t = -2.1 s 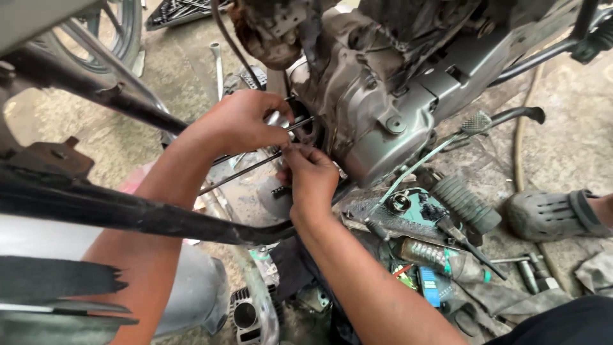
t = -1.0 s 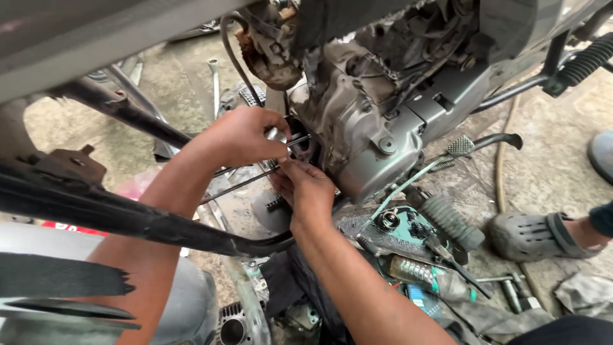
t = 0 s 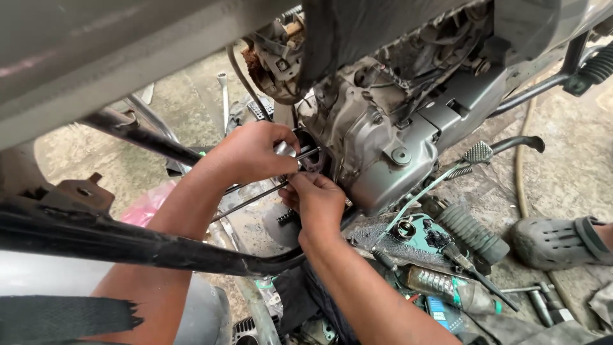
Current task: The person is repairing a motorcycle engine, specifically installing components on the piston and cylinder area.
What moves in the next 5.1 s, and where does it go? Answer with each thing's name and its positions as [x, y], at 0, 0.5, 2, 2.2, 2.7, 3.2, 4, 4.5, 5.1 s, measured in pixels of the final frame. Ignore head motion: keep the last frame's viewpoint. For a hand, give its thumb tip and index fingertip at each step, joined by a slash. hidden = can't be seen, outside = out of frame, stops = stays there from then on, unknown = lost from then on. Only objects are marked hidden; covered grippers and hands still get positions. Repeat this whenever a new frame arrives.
silver piston: [284, 151] [285, 148] [282, 143] [282, 142] [257, 148] [278, 156] [276, 152] [274, 170] [277, 170]
left hand: [288, 168]/[292, 150] [289, 167]/[292, 149] [289, 159]/[288, 142] [290, 159]/[288, 141] [265, 166]/[264, 144] [273, 191]/[288, 148] [270, 185]/[286, 137] [265, 176]/[283, 152] [261, 173]/[288, 150]
right hand: [295, 174]/[295, 179] [300, 175]/[295, 177] [331, 217]/[335, 220] [328, 219]/[319, 212] [316, 224]/[312, 216] [299, 187]/[296, 187] [290, 175]/[291, 168] stops

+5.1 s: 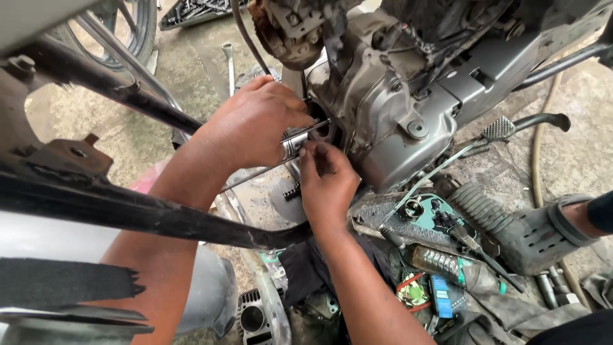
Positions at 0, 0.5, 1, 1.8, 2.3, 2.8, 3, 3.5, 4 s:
silver piston: [294, 143] [296, 142] [297, 140] [296, 141] [296, 144] [299, 145] [297, 136] [305, 140] [306, 137]
left hand: [277, 145]/[306, 122] [288, 144]/[310, 123] [278, 145]/[309, 123] [280, 148]/[310, 124] [278, 149]/[310, 123] [290, 160]/[307, 124] [284, 151]/[302, 116] [302, 162]/[307, 117] [300, 154]/[310, 114]
right hand: [305, 151]/[309, 146] [304, 151]/[305, 147] [303, 152]/[306, 147] [307, 152]/[309, 148] [305, 153]/[310, 148] [319, 151]/[321, 139] [308, 153]/[312, 136] [316, 144]/[316, 131] [322, 144]/[321, 142]

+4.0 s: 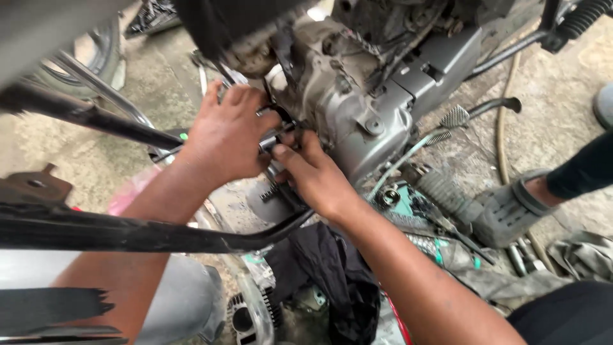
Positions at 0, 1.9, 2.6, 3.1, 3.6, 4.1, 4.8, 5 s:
silver piston: [270, 142] [267, 131] [258, 137] [263, 139] [261, 134] [265, 134] stops
orange-handled pliers: [372, 279] [372, 279] [372, 279] [372, 279] [372, 279] [372, 290] [371, 304] [369, 305]
left hand: [265, 159]/[271, 119] [268, 152]/[274, 111] [265, 155]/[252, 138] [262, 157]/[264, 123] [263, 156]/[269, 113] stops
right hand: [282, 148]/[284, 146] [549, 256]/[462, 236] [406, 286]/[401, 280] [393, 304]/[382, 281] [392, 298]/[384, 280] [387, 290]/[388, 283] [394, 285]/[395, 280] [393, 283]/[393, 276]

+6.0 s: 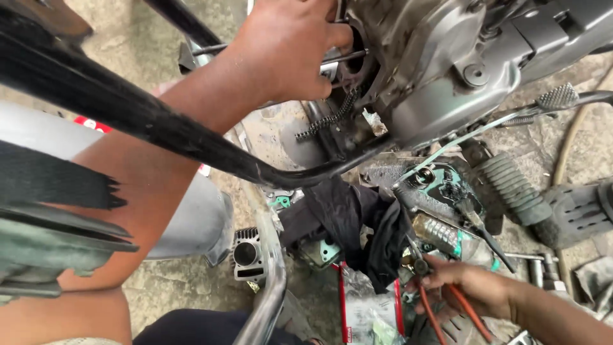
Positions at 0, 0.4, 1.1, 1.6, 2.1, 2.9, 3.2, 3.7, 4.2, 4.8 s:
silver piston: [329, 65] [330, 69] [329, 72] [328, 73] [326, 76] [327, 79] [329, 78] [331, 76] [331, 75] [332, 71]
orange-handled pliers: [439, 295] [407, 280] [369, 156] [375, 148] [394, 143] [392, 144] [395, 145] [391, 146] [381, 148] [382, 147]
left hand: [318, 90]/[343, 43] [319, 92]/[343, 46] [321, 99]/[342, 51] [320, 96]/[341, 55] [319, 96]/[341, 57] [321, 92]/[342, 62] [324, 97]/[343, 63] [325, 90]/[343, 60] [329, 92]/[345, 63] [331, 87]/[345, 62]
right hand: [422, 279]/[412, 274] [407, 295]/[391, 262] [341, 148]/[359, 101] [347, 142]/[353, 104] [354, 140]/[350, 101] [344, 150]/[357, 94] [345, 153]/[358, 93] [345, 157]/[359, 93] [346, 137]/[353, 95] [362, 125]/[342, 108]

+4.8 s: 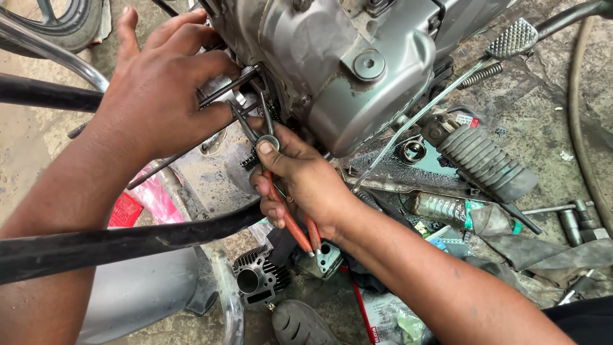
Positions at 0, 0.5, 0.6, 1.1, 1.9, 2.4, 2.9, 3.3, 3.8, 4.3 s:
orange-handled pliers: [276, 169] [276, 160] [275, 161] [273, 161] [245, 128] [248, 129] [265, 185] [267, 183] [265, 184] [259, 188]
left hand: [226, 111]/[231, 78] [223, 115]/[231, 78] [223, 115]/[231, 78] [218, 131]/[230, 76] [220, 121]/[231, 77] [221, 115]/[231, 81] stops
right hand: [263, 145]/[245, 128] [253, 157]/[243, 149] [253, 161]/[244, 148] [252, 164]/[246, 146] [258, 169]/[262, 132] [258, 165]/[263, 131] [248, 153]/[230, 156] [253, 146]/[231, 155] [251, 148]/[230, 156] [247, 154]/[231, 158]

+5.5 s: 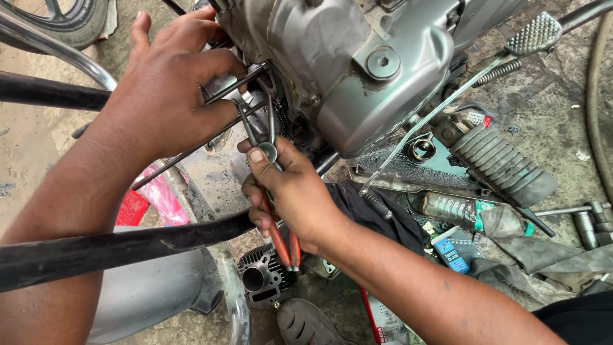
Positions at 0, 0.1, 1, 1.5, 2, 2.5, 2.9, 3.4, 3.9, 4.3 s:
silver piston: [221, 89] [221, 90] [221, 97] [218, 93] [221, 94] [218, 90] [210, 84] [191, 112] [196, 104] [200, 105]
orange-handled pliers: [269, 177] [271, 178] [268, 153] [263, 148] [282, 208] hidden hidden hidden [377, 316] [377, 316]
left hand: [231, 111]/[238, 79] [230, 110]/[238, 79] [226, 125]/[236, 77] [225, 115]/[233, 79] [228, 116]/[233, 82] [225, 112]/[233, 79] [222, 109]/[223, 74] [199, 85]/[213, 69] [203, 84]/[212, 67] [205, 86]/[214, 68]
right hand: [252, 153]/[239, 153] [254, 151]/[238, 151] [251, 163]/[254, 142] [252, 164]/[260, 133] [270, 217]/[279, 226] [265, 252]/[280, 246] [229, 115]/[237, 100] [210, 115]/[207, 101] [212, 113]/[219, 107] [218, 110]/[222, 106]

